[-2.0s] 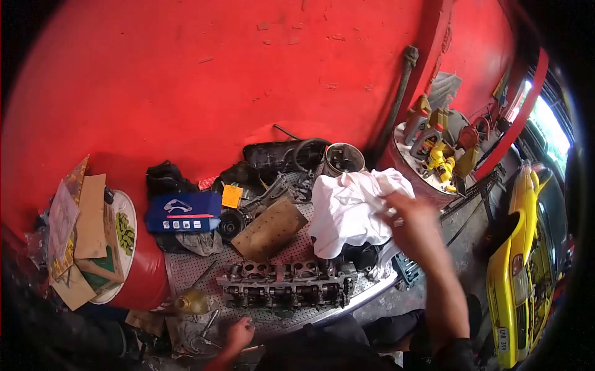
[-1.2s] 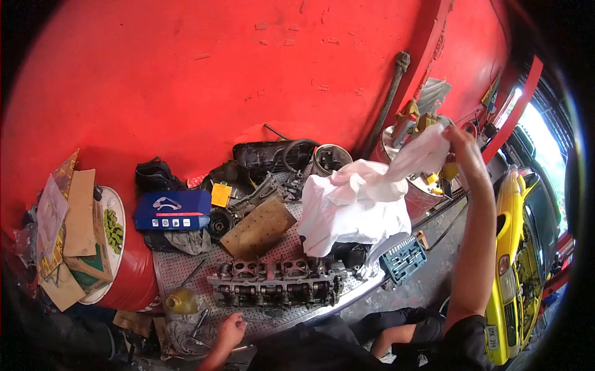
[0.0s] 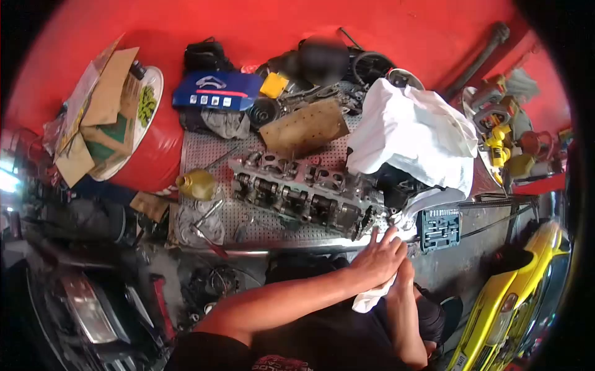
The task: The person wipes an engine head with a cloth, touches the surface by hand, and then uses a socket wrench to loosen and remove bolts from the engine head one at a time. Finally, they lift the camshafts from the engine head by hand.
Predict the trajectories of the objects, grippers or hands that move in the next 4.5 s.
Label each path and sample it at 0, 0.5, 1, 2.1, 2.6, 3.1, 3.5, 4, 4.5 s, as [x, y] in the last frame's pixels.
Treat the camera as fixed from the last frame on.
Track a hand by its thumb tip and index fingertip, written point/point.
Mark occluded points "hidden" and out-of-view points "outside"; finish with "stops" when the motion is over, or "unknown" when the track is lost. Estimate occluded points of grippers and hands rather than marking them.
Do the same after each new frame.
small white wiping cloth: [374, 294] [423, 279] [384, 273] [243, 197] [243, 199] [245, 198] [245, 199] [242, 207] [239, 249]
left hand: [396, 259]/[398, 245] [424, 285]/[437, 260] [382, 280]/[387, 265] [240, 182]/[239, 182] [240, 180]/[239, 181] [241, 180]/[240, 182] [241, 181]/[239, 181] [236, 190]/[232, 183] [242, 250]/[241, 245]
right hand: [405, 253]/[390, 244] [442, 248]/[418, 245] [394, 266]/[382, 261] [367, 224]/[371, 226] [368, 225]/[372, 226] [367, 226]/[370, 226] [369, 225]/[371, 229] [369, 222]/[374, 222] [364, 237]/[368, 242]

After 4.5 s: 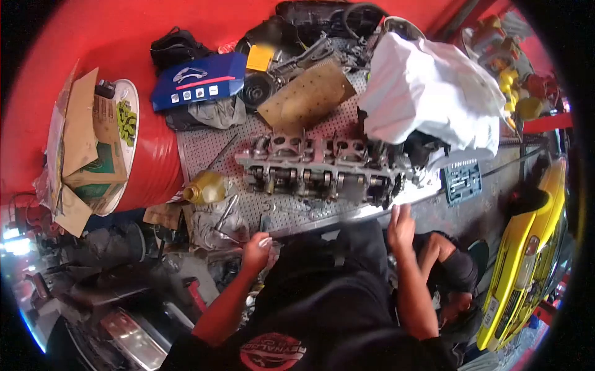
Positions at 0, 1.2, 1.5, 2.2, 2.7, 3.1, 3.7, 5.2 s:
small white wiping cloth: [265, 242] [389, 234] [414, 238] [427, 231] [412, 246] [378, 276] [370, 290] [377, 300]
camshaft with sprocket: [319, 181] [319, 181] [320, 178] [327, 182] [341, 184] [326, 183] [320, 178] [317, 178]
left hand: [269, 242]/[266, 237] [384, 227]/[378, 221] [406, 184]/[397, 188] [401, 195]/[397, 195] [410, 206]/[408, 187] [405, 195]/[408, 168] [408, 190]/[409, 168] [410, 198]/[414, 166]
right hand: [396, 206]/[399, 210] [391, 225]/[383, 220] [424, 234]/[420, 234] [431, 223]/[430, 222] [417, 241]/[416, 239] [382, 276]/[382, 274] [374, 289]/[373, 287] [386, 291]/[376, 295]

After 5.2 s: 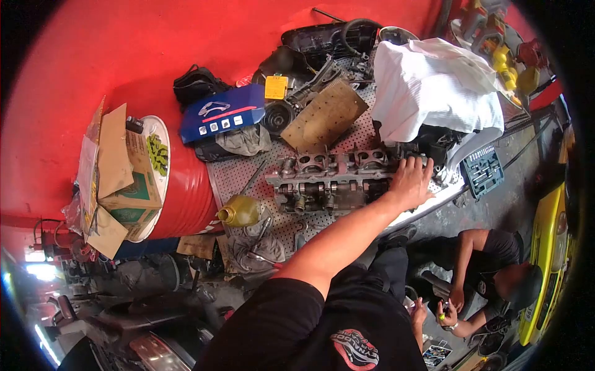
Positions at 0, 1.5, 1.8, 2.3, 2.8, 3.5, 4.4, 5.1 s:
small white wiping cloth: [415, 305] [411, 306] [411, 304] [409, 314] [399, 319] [399, 317] [406, 319] [416, 318]
camshaft with sprocket: [342, 187] [343, 188] [344, 188] [345, 191] [348, 201] [346, 191] [340, 186] [342, 193]
left hand: [431, 191]/[428, 160] [423, 195]/[427, 163] [427, 194]/[426, 161] [430, 188]/[427, 164] [432, 193]/[430, 186] [430, 205]/[447, 182] [431, 198]/[436, 167] [430, 197]/[432, 167]
right hand: [423, 295]/[414, 300] [413, 305]/[414, 300] [407, 307]/[411, 299] [411, 312]/[412, 308] [398, 318]/[401, 314] [397, 317]/[402, 312] [399, 319]/[406, 313] [424, 309]/[419, 311]

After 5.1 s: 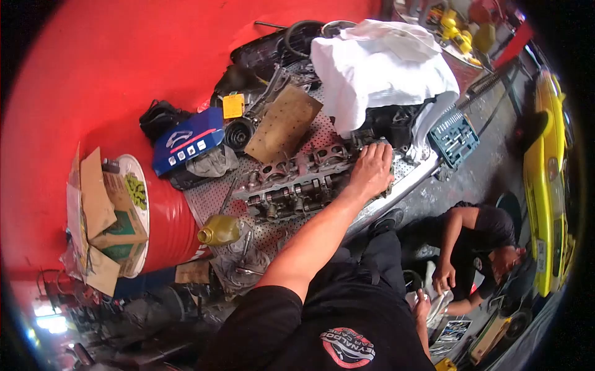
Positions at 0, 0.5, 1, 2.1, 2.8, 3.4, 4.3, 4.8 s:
small white wiping cloth: [416, 299] [364, 235] [292, 305] [258, 241] [271, 266] hidden hidden hidden
camshaft with sprocket: [312, 192] [318, 190] [318, 190] [326, 191] [325, 192] [322, 191] [320, 193] [327, 195]
left hand: [394, 176]/[389, 146] [370, 237]/[369, 226] [296, 303]/[292, 300] [250, 226]/[248, 227] [274, 261]/[271, 261] [266, 161]/[264, 168] [267, 170]/[269, 172] [267, 164]/[266, 168]
right hand: [422, 288]/[418, 291] [400, 197]/[399, 208] [393, 185]/[396, 184] [393, 194]/[394, 178] [391, 200]/[392, 173] [386, 203]/[391, 170] [377, 188]/[387, 172] [389, 195]/[391, 175]

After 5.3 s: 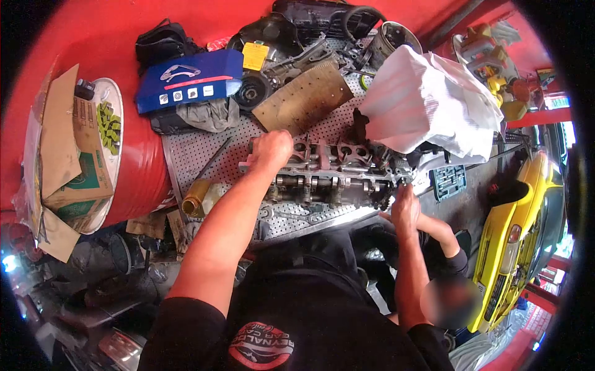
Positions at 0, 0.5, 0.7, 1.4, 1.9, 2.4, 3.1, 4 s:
left hand: [285, 141]/[281, 144] [289, 138]/[282, 144] [287, 141]/[283, 143] [285, 142]/[282, 144] [290, 177]/[277, 183] [269, 253]/[258, 256] [251, 277]/[244, 280] [261, 297]/[255, 299]
right hand: [389, 198]/[398, 192] [399, 193]/[403, 190] [400, 187]/[404, 187] [396, 199]/[403, 189] [407, 186]/[407, 187] [404, 184]/[403, 190] [388, 216]/[391, 217] [380, 230]/[380, 231]

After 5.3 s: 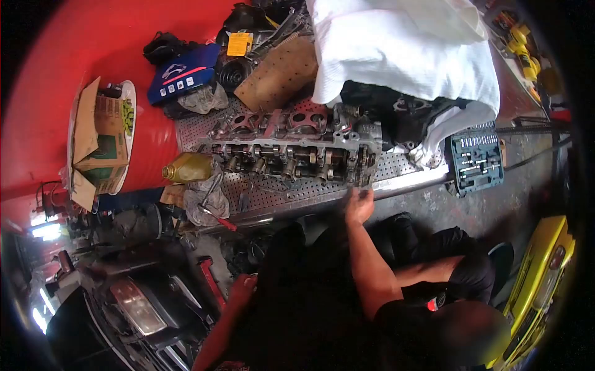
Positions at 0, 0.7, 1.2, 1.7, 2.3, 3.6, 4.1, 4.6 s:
small white wiping cloth: hidden hidden hidden [257, 231] [246, 237] [141, 174] hidden hidden
small metal camshaft cap: hidden [346, 184] [337, 190] [312, 216] [272, 232] [239, 222] [262, 231] [222, 200]
left hand: [254, 278]/[251, 278] [209, 270]/[207, 270] [215, 258]/[214, 258] [263, 235]/[260, 210] [245, 230]/[242, 220] [129, 164]/[136, 168] [202, 210]/[199, 206] [209, 206]/[201, 198]
right hand: [353, 189]/[364, 190] [348, 190]/[354, 190] [340, 196]/[346, 195] [315, 218]/[320, 212] [275, 238]/[266, 227] [236, 214]/[243, 215] [261, 211]/[264, 222] [218, 197]/[236, 201]

